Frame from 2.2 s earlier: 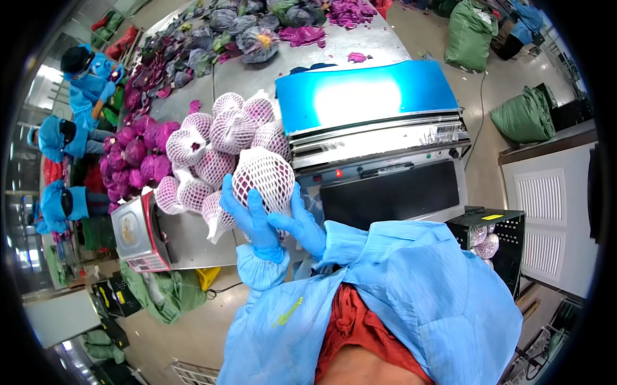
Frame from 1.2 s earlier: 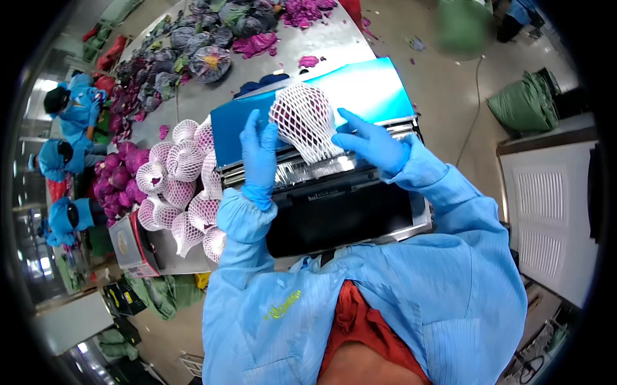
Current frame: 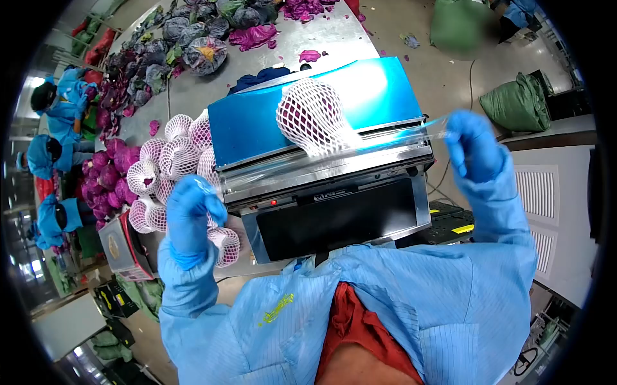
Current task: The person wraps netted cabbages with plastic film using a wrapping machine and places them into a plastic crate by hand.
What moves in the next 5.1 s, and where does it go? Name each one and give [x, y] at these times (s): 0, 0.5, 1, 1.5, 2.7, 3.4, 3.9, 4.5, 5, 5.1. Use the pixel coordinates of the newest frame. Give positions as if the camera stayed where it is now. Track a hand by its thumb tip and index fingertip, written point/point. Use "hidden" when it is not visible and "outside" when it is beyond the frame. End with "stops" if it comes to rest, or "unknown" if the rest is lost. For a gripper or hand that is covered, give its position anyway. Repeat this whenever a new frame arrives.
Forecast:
purple cabbage in white foam net: [311, 115] [310, 104] [335, 229] [338, 228] [345, 229] [363, 232] [352, 261] [378, 274] [367, 297] [360, 300]
clear plastic wrapping film: [323, 159] [314, 143] [336, 188] [332, 197] [346, 229] [330, 156] stops
left hand: [200, 189]/[209, 190] [310, 134]/[286, 90] [309, 219]/[324, 224] [303, 270]/[297, 239] [281, 225]/[288, 231] [336, 211]/[341, 208] [347, 244]/[357, 228] [377, 279]/[373, 228] [363, 320]/[381, 279] [359, 321]/[369, 276]
right hand: [455, 121]/[457, 141] [332, 134]/[323, 69] [345, 220]/[346, 218] [373, 255]/[367, 203] [407, 205]/[406, 203] [369, 205]/[373, 196] [368, 227]/[370, 220] [360, 254]/[358, 235] [358, 255]/[351, 257] [367, 276]/[359, 268]

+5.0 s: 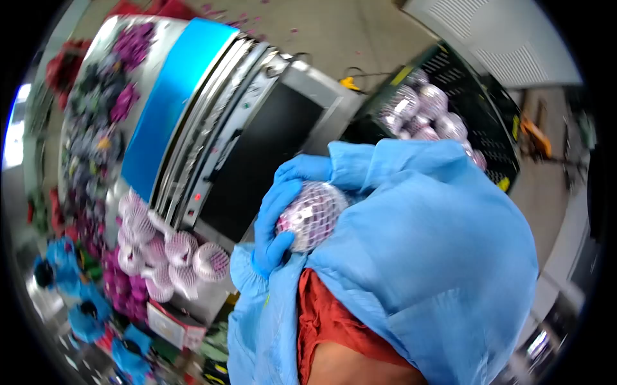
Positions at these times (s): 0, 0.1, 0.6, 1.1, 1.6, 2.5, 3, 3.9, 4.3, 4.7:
purple cabbage in white foam net: [311, 215] [313, 222] [404, 201] [457, 171] [458, 168] hidden hidden hidden hidden hidden
purple cabbage in white foam net: [210, 262] [210, 262] [210, 262] [210, 262] [210, 262] [210, 262] [209, 265] [134, 151] [148, 119] [148, 119]
left hand: [295, 243]/[293, 187] [303, 246]/[292, 192] [388, 192]/[384, 173] [423, 187]/[419, 176] [428, 180]/[427, 175] [248, 261]/[247, 250] [202, 282]/[208, 277] [123, 168]/[126, 156] [126, 148]/[128, 147] [171, 199]/[173, 202]
right hand: [280, 182]/[274, 188] [305, 193]/[294, 193] [411, 220]/[415, 170] [456, 170]/[459, 162] [444, 171]/[456, 143] [408, 120]/[416, 97] [195, 266]/[185, 244] [125, 154]/[130, 138] [149, 98]/[168, 93] [239, 60]/[249, 63]

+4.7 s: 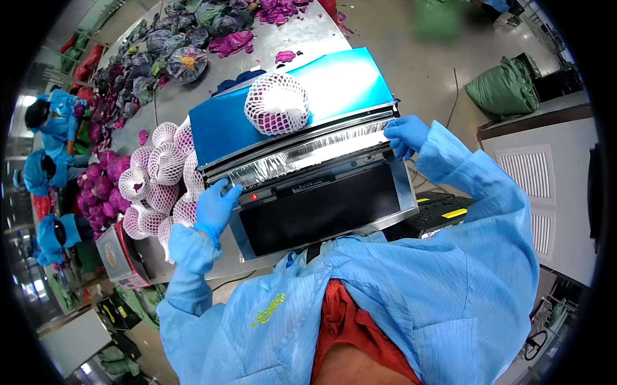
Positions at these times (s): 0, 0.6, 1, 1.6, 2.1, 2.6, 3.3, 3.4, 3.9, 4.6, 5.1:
purple cabbage in white foam net: [277, 104] [277, 104] [277, 104] [309, 206] [312, 217] [311, 220] [307, 229] [311, 230] [324, 220] [334, 223] [316, 249]
clear plastic wrapping film: [310, 154] [307, 157] [285, 120] [308, 163] [309, 179] [314, 189] [312, 227] [315, 228] [325, 220] [312, 150] [312, 150]
left hand: [238, 186]/[232, 185] [229, 177]/[234, 185] [234, 105]/[219, 85] [285, 199]/[300, 202] [295, 255]/[280, 220] [280, 248]/[281, 237] [250, 247]/[257, 242] [247, 236]/[258, 233] [273, 217]/[271, 223] [311, 203]/[314, 201] [305, 242]/[314, 218]
right hand: [385, 131]/[385, 137] [383, 125]/[384, 135] [317, 83]/[300, 51] [316, 198]/[320, 196] [318, 214]/[329, 203] [359, 219]/[342, 191] [368, 211]/[360, 214] [363, 210]/[366, 220] [367, 191]/[374, 197] [347, 195]/[354, 195] [326, 210]/[338, 212]

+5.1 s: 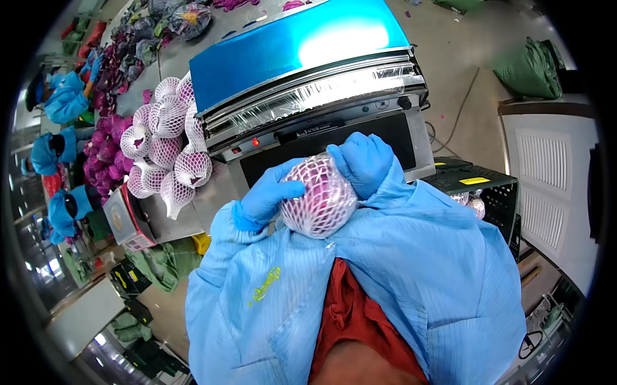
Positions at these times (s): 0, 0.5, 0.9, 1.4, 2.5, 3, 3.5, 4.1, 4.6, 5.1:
purple cabbage in white foam net: [317, 197] [331, 211] [340, 216] [346, 225] [290, 265] [319, 248] [430, 285] [468, 272] [463, 264] [468, 267]
left hand: [303, 187]/[318, 163] [311, 227]/[339, 182] [327, 232]/[343, 178] [334, 250]/[355, 198] [268, 284]/[295, 244] [299, 232]/[324, 226] [445, 277]/[453, 266] [468, 274]/[471, 264] [457, 267]/[457, 266] [456, 260]/[457, 257]
right hand: [330, 153]/[343, 155] [341, 175]/[346, 159] [334, 187]/[336, 178] [374, 188]/[380, 178] [296, 239]/[288, 220] [311, 290]/[351, 240] [441, 301]/[451, 275] [478, 281]/[472, 271] [466, 269]/[470, 274] [469, 268]/[486, 275]

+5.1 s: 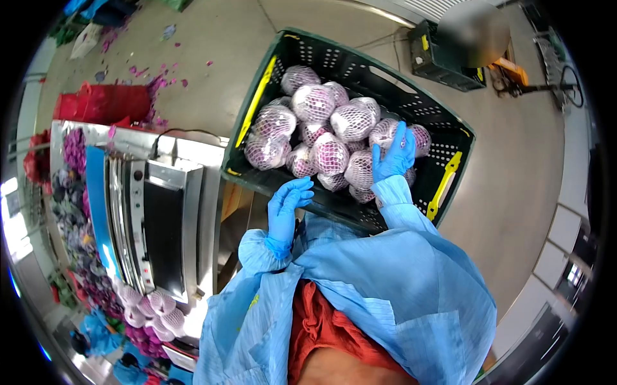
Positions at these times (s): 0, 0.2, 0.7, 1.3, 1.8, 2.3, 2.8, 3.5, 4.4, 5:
purple cabbage in white foam net: [171, 320] [171, 320] [171, 320] [168, 321] [151, 336] [96, 237] [94, 237] [96, 230] stops
clear plastic wrapping film: [121, 221] [121, 221] [121, 221] [121, 221] [121, 221] [121, 221] [121, 221] [129, 226] [107, 246] [121, 230]
left hand: [296, 190]/[304, 179] [264, 206]/[272, 194] [186, 301]/[181, 295] [173, 328]/[175, 319] [157, 346]/[153, 336] [89, 254]/[94, 242] [87, 259]/[93, 245] [126, 281]/[128, 277] [107, 298]/[111, 299] [99, 249]/[88, 238]
right hand: [377, 146]/[404, 125] [325, 145]/[333, 115] [215, 191]/[208, 171] [169, 335]/[155, 324] [159, 351]/[136, 338] [82, 250]/[81, 226] [79, 240]/[80, 227] [94, 196]/[101, 185] [69, 210]/[75, 211] [97, 235]/[88, 221]

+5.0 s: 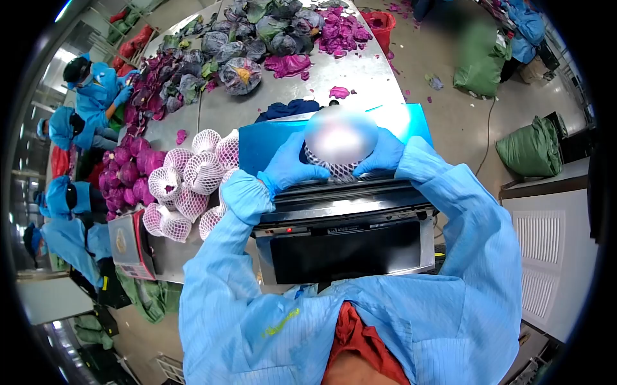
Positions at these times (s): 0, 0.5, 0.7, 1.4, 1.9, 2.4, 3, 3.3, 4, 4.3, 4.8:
purple cabbage in white foam net: [339, 144] [346, 254] [345, 263] [339, 254] [344, 272] [350, 264] [370, 281] [362, 291] [345, 342] [337, 355] [362, 362]
clear plastic wrapping film: [337, 183] [346, 214] [346, 221] [341, 245] [342, 274] [353, 199] stops
left hand: [328, 173]/[316, 130] [323, 248]/[331, 254] [324, 258]/[326, 271] [294, 276]/[300, 263] [291, 261]/[297, 265] [318, 249]/[315, 252] [361, 256]/[370, 258] [359, 291]/[367, 268] [340, 352]/[360, 326] [335, 365]/[359, 321] [369, 361]/[383, 352]
right hand: [358, 175]/[348, 130] [359, 254]/[363, 252] [359, 259]/[359, 260] [391, 266]/[380, 255] [397, 266]/[388, 276] [386, 243]/[392, 245] [387, 257]/[395, 251] [384, 262]/[383, 259] [352, 319]/[354, 316] [349, 333]/[349, 329] [378, 362]/[377, 352]

